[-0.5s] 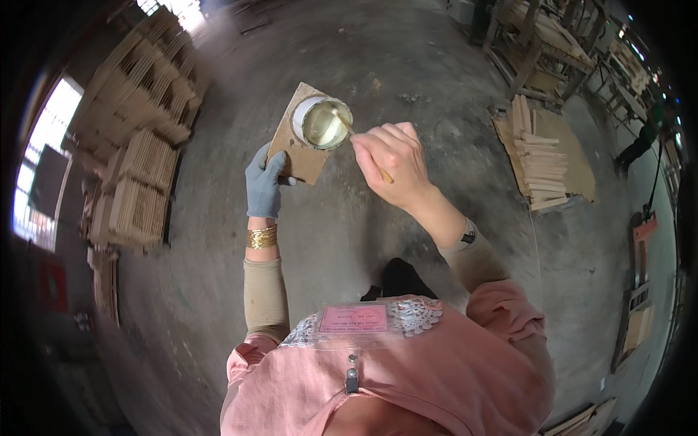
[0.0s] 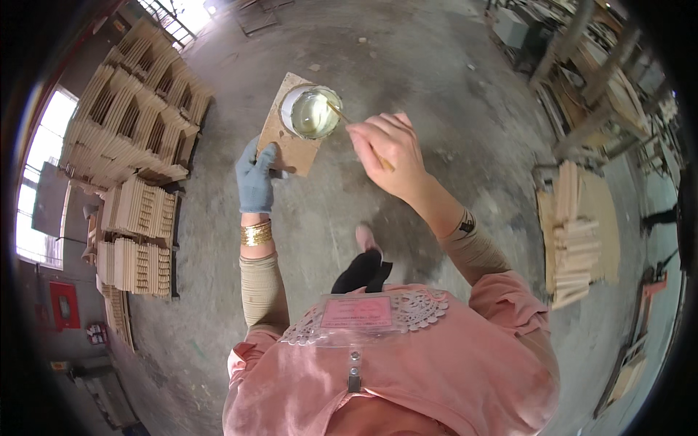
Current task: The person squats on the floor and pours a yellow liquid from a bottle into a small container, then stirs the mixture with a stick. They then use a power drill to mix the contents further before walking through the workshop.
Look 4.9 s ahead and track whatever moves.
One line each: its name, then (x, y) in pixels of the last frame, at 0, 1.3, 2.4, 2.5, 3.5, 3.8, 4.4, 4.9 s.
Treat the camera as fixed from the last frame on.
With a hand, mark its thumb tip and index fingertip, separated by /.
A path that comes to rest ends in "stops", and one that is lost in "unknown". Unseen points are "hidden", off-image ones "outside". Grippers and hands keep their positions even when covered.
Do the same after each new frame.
small round container: (311, 112) outside outside outside outside outside outside outside
flat brown board: (288, 137) outside outside outside outside outside outside outside
thin wooden stirring stick: (359, 134) outside outside outside outside stops
left hand: (273, 145)/(275, 136) outside outside outside outside outside outside outside
right hand: (356, 143)/(352, 140) outside outside outside outside stops

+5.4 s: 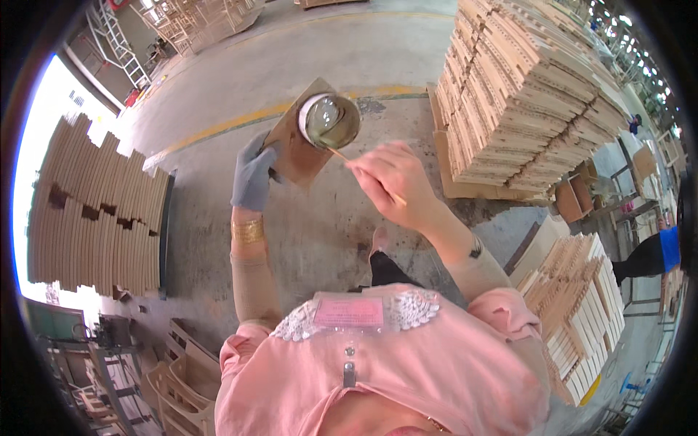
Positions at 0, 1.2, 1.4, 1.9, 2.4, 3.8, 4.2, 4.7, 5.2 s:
small round container: (328, 121) outside outside outside outside (599, 61) (621, 87) (637, 116) (645, 138)
flat brown board: (300, 146) outside outside outside outside (596, 58) (619, 83) (635, 112) (645, 136)
thin wooden stirring stick: (362, 171) outside outside outside outside (596, 54) (615, 77) (633, 104) (643, 125)
left hand: (277, 145)/(281, 134) outside outside outside outside (597, 55)/(597, 58) (620, 81)/(620, 84) (637, 111)/(636, 114) (647, 135)/(647, 140)
right hand: (368, 166)/(362, 162) outside outside outside outside (595, 52)/(596, 53) (616, 77)/(616, 78) (633, 104)/(634, 105) (643, 124)/(643, 126)

